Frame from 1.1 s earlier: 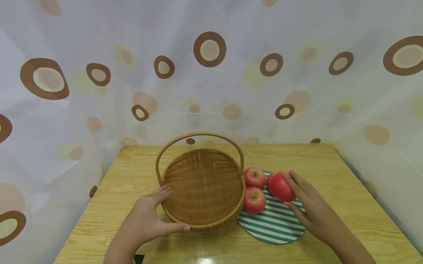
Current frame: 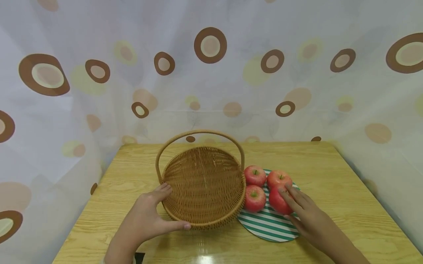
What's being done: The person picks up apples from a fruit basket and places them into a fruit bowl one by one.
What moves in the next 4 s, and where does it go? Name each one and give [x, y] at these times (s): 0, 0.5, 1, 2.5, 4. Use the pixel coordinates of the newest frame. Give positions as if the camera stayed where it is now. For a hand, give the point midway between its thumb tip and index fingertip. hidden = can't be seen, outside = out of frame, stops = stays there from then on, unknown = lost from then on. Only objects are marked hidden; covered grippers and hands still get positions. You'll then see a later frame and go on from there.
right hand: [285, 201] [283, 203] [281, 205] [279, 203] [279, 181]

